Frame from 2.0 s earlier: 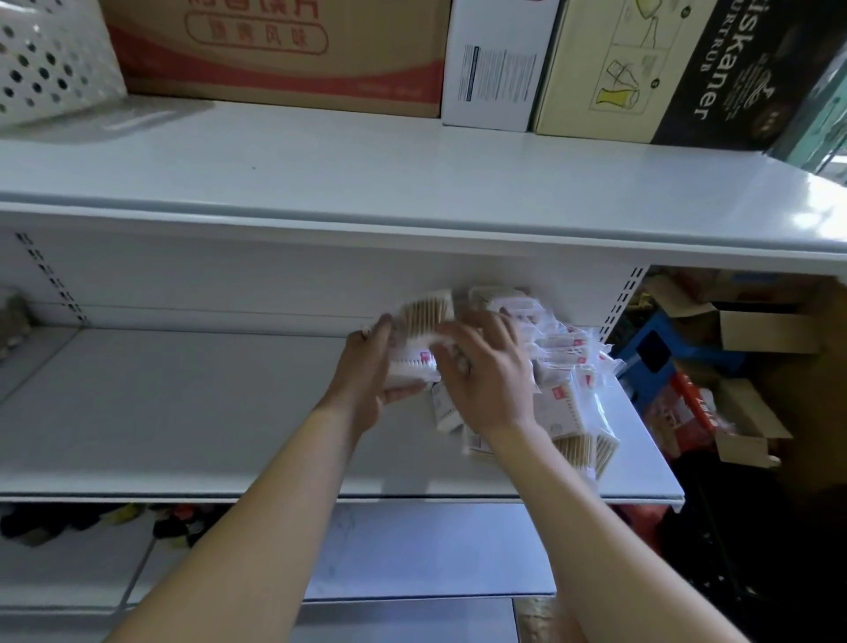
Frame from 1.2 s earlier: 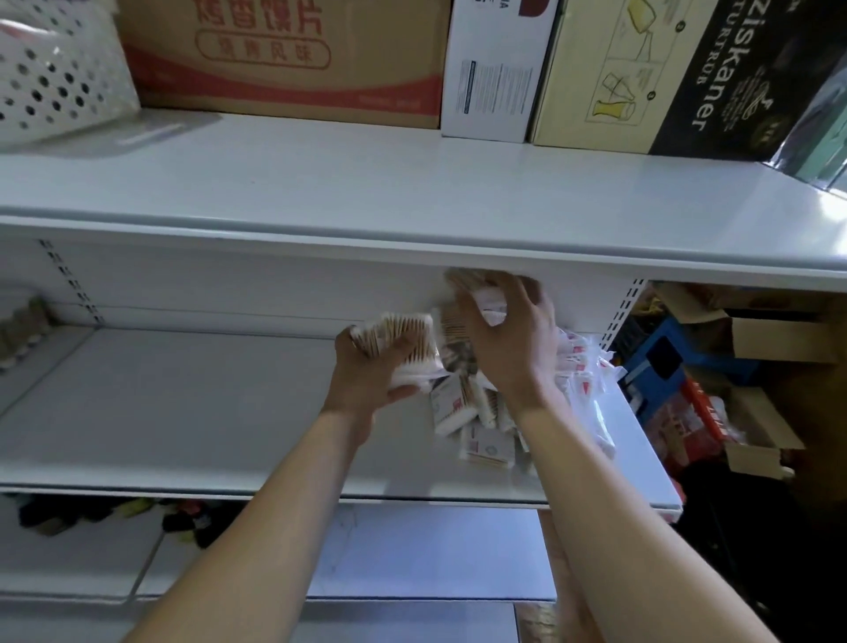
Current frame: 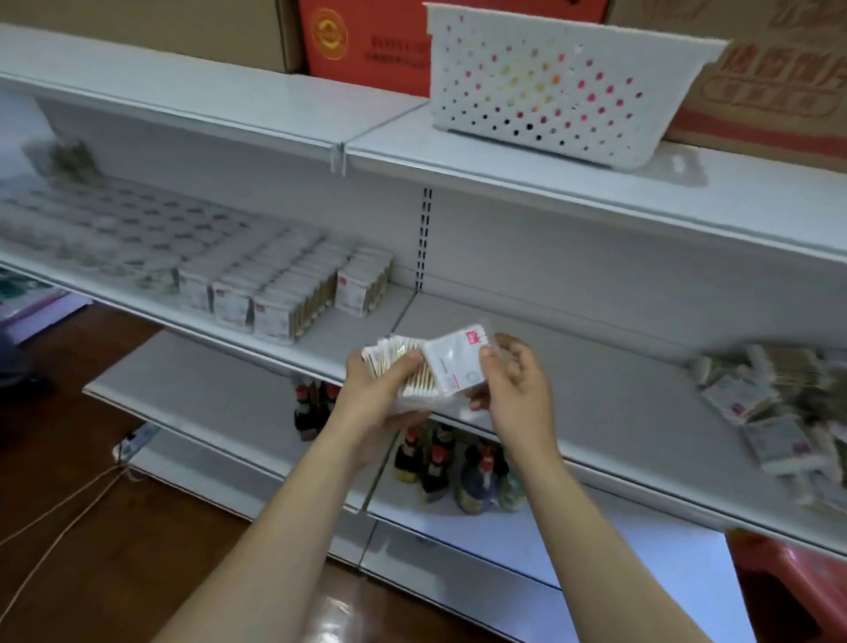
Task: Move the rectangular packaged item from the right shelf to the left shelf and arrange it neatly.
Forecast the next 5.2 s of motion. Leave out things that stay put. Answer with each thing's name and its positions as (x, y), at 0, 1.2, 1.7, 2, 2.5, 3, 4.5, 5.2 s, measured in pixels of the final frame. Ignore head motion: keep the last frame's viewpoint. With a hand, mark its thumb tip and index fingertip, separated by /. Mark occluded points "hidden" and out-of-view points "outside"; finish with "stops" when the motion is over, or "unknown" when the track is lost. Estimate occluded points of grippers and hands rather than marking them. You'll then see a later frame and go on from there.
cotton swab pack: (458, 358) (347, 297) hidden hidden hidden hidden hidden hidden
cotton swab pack: (408, 369) (278, 257) (309, 266) (324, 241) (334, 263) (342, 306) hidden hidden
cotton swab pack: hidden hidden (281, 251) (308, 261) (298, 245) (299, 253) (326, 314) hidden
cotton swab pack: hidden hidden hidden hidden hidden hidden (290, 258) (309, 265)
left hand: (418, 354)/(393, 350) (269, 239)/(261, 231) (288, 237)/(283, 231) (295, 229)/(297, 231) (310, 247)/(305, 230) (285, 239)/(279, 229) (278, 245)/(280, 246) (296, 264)/(293, 251)
right hand: (484, 349)/(486, 342) (355, 304)/(364, 287) (322, 261)/(312, 264) (332, 251)/(333, 248) (342, 266)/(362, 266) (356, 303)/(356, 289) (332, 307)/(331, 293) (316, 277)/(334, 270)

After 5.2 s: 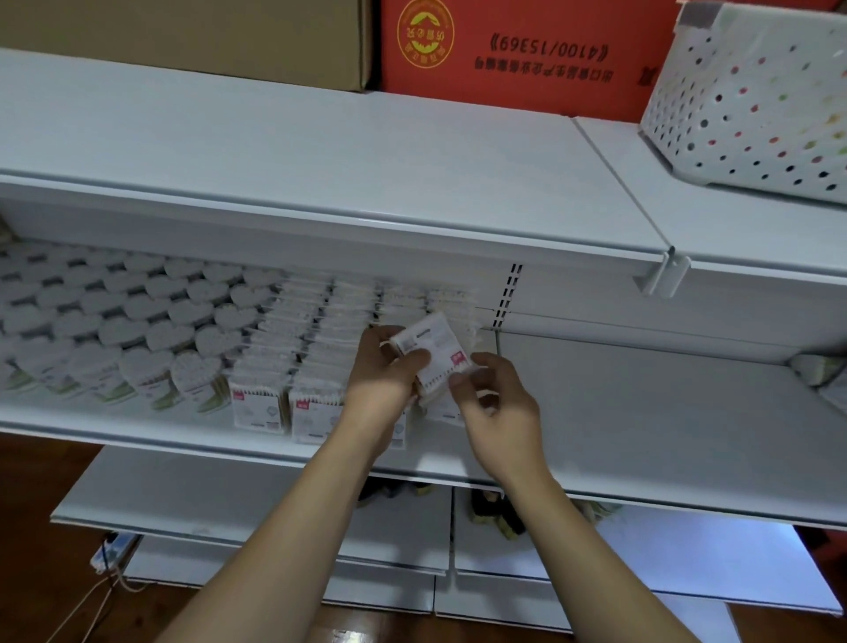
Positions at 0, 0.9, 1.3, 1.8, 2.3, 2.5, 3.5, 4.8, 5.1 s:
cotton swab pack: (433, 353) (441, 413) (441, 413) (441, 413) hidden hidden hidden hidden hidden
left hand: (420, 357)/(407, 338) (387, 419)/(403, 364) (394, 420)/(405, 359) (575, 437)/(558, 377) outside outside outside outside outside
right hand: (459, 373)/(471, 356) (461, 420)/(454, 387) (461, 426)/(455, 375) (612, 461)/(637, 419) outside outside outside outside outside

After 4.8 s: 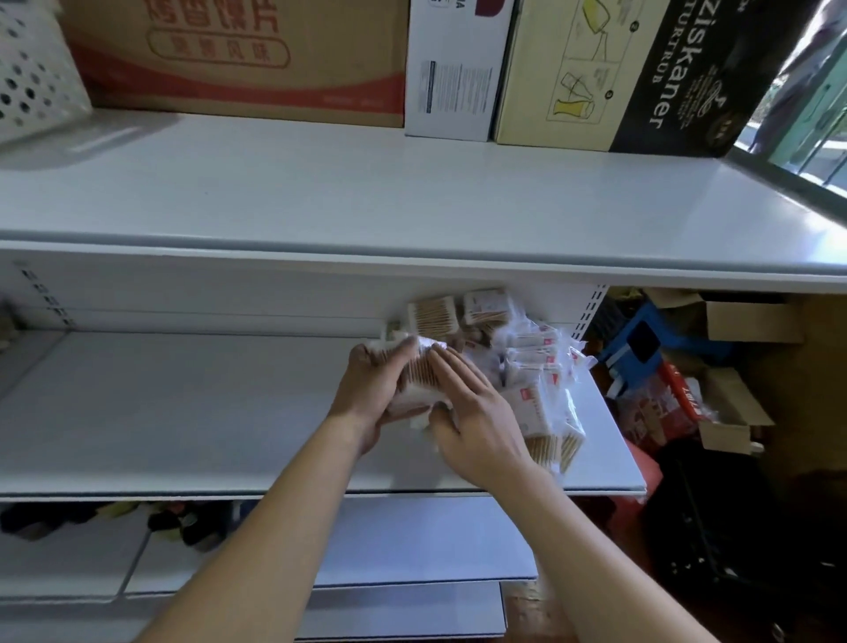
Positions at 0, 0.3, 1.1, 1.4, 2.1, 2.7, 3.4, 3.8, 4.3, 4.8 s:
cotton swab pack: (528, 408) (528, 405) (354, 410) (120, 438) outside outside hidden hidden hidden outside
cotton swab pack: (417, 369) (450, 392) (303, 414) (66, 459) outside outside outside outside outside (17, 321)
left hand: (415, 334)/(413, 349) (442, 365)/(428, 367) (321, 392)/(293, 388) (84, 423)/(92, 415) outside outside outside outside outside outside
right hand: (441, 400)/(430, 353) (514, 408)/(560, 384) (370, 406)/(369, 375) (142, 434)/(159, 392) outside outside outside outside (10, 334)/(20, 309) (38, 324)/(54, 301)

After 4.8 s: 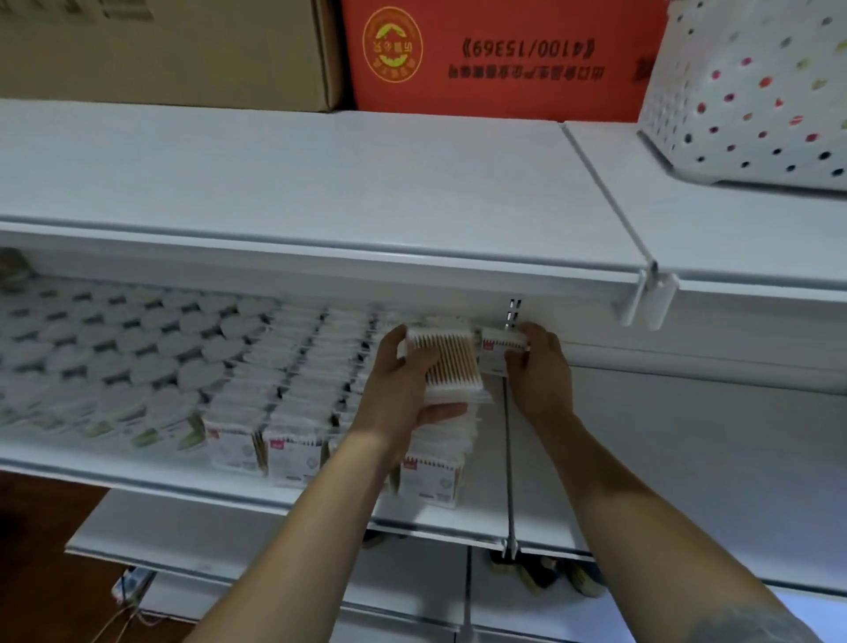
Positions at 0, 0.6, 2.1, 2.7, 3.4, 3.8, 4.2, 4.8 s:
cotton swab pack: (445, 362) (455, 368) (548, 379) (507, 358) hidden hidden hidden hidden
cotton swab pack: hidden hidden (463, 365) (456, 361) (526, 378) (521, 371) (505, 367) (518, 369)
left hand: (433, 345)/(408, 320) (445, 353)/(419, 328) (448, 343)/(447, 347) (445, 356)/(450, 348) (500, 366)/(501, 335) (476, 386)/(471, 355) (467, 393)/(461, 358) (661, 414)/(641, 359)
right hand: (515, 354)/(521, 330) (517, 350)/(544, 328) (568, 381)/(573, 357) (519, 360)/(527, 338) (539, 392)/(555, 350) (537, 380)/(533, 345) (524, 379)/(522, 350) (687, 446)/(702, 421)

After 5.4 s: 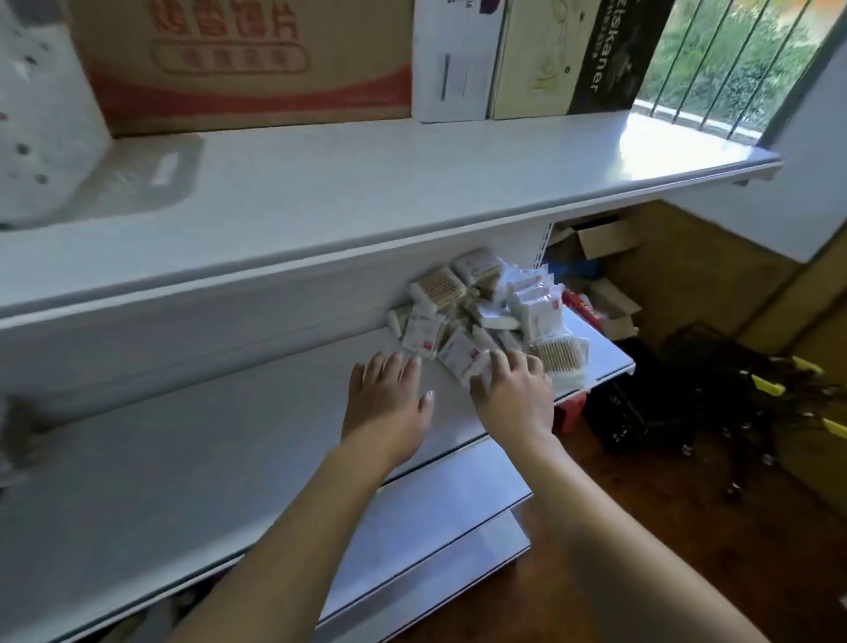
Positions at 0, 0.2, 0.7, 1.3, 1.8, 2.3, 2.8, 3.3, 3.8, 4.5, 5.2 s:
cotton swab pack: hidden hidden hidden hidden hidden hidden (561, 354) (547, 356) (357, 468) (46, 493) outside
cotton swab pack: (540, 316) (540, 316) (540, 316) (540, 316) (540, 324) (546, 330) (524, 347) (491, 366) (298, 538) outside outside
cotton swab pack: (561, 361) (561, 361) (561, 361) (566, 352) (519, 358) hidden hidden hidden hidden hidden hidden
cotton swab pack: (423, 331) (423, 331) (440, 345) hidden hidden hidden hidden hidden hidden hidden hidden
left hand: (428, 384)/(413, 348) (446, 365)/(432, 340) (443, 349)/(426, 347) (502, 353)/(496, 353) (521, 334)/(499, 349) (538, 292)/(523, 321) (529, 330)/(499, 335) (502, 351)/(469, 354) (290, 514)/(229, 515) outside outside
right hand: (476, 379)/(496, 359) (471, 358)/(489, 350) (482, 349)/(483, 347) (554, 365)/(574, 349) (535, 337)/(549, 313) (563, 353)/(553, 320) (561, 372)/(561, 348) (551, 377)/(549, 348) (380, 457)/(377, 447) (73, 484)/(52, 445) outside/(20, 421)

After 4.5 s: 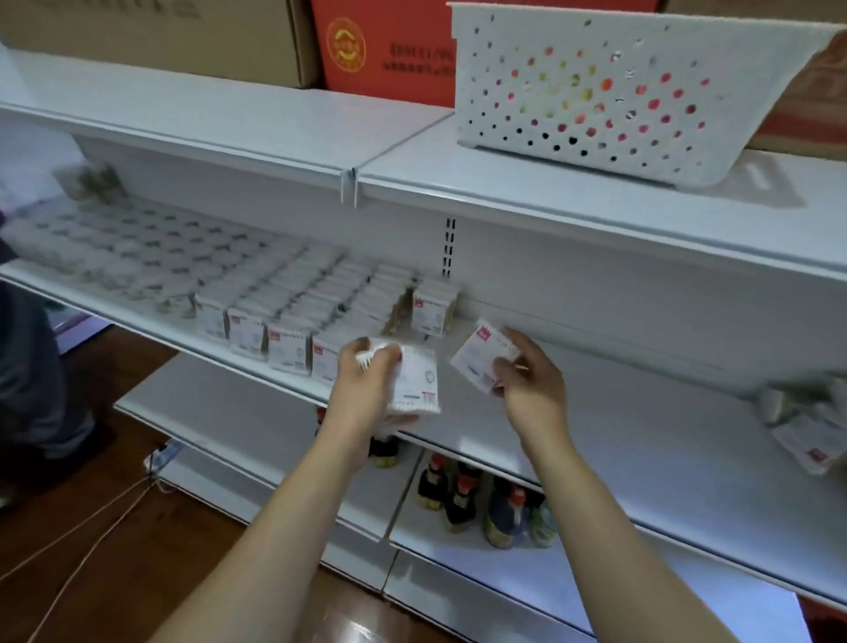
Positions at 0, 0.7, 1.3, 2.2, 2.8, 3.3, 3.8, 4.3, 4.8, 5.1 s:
cotton swab pack: (484, 355) (427, 322) hidden hidden hidden hidden hidden hidden hidden hidden
cotton swab pack: (409, 378) (359, 307) (382, 308) (425, 328) hidden hidden hidden hidden hidden hidden
cotton swab pack: hidden hidden hidden (352, 286) (374, 292) (407, 293) (445, 306) (404, 334) (393, 325) (386, 319)
cotton swab pack: hidden hidden hidden hidden (354, 283) (380, 284) (378, 293) (351, 293) (384, 290) (419, 305)
left hand: (394, 349)/(375, 339) (347, 274)/(342, 274) (374, 268)/(367, 257) (346, 275)/(341, 255) (369, 281)/(363, 267) (393, 279)/(401, 285) (368, 284)/(376, 283) (335, 276)/(340, 259) (373, 295)/(360, 279) (377, 285)/(379, 284)
right hand: (500, 360)/(502, 330) (435, 321)/(455, 302) (384, 292)/(382, 307) (433, 335)/(434, 313) (399, 291)/(393, 298) (414, 325)/(407, 304) (462, 318)/(465, 299) (422, 337)/(426, 319) (399, 308)/(404, 313) (436, 311)/(435, 293)

